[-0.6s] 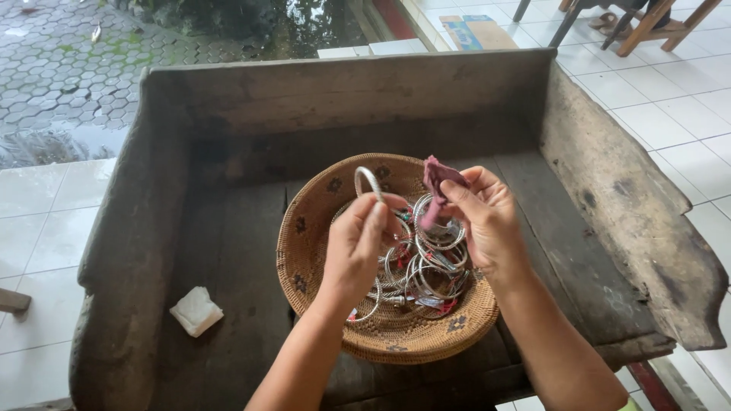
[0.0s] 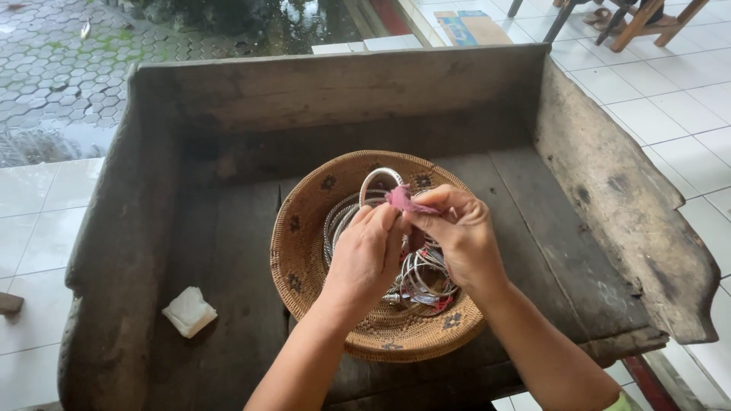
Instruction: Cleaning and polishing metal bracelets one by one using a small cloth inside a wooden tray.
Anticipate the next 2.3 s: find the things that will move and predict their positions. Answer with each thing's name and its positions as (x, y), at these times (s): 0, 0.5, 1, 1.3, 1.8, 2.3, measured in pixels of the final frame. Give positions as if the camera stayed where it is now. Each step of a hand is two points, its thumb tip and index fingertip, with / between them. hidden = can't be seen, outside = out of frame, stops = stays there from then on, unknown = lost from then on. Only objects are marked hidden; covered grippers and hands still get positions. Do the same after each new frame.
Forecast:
silver bangle bracelet: (383, 192) (383, 190) (392, 196) (406, 212) (420, 198) (418, 198)
small pink polishing cloth: (407, 201) (410, 191) (427, 205) (427, 203) hidden hidden
left hand: (406, 221)/(403, 232) (406, 227)/(402, 229) (381, 199)/(359, 168) (384, 208)/(405, 208) (408, 226)/(413, 241) (407, 225)/(414, 236)
right hand: (405, 213)/(410, 205) (412, 205)/(409, 190) (424, 191)/(418, 175) (422, 195)/(421, 182) (411, 215)/(397, 210) (430, 222)/(398, 204)

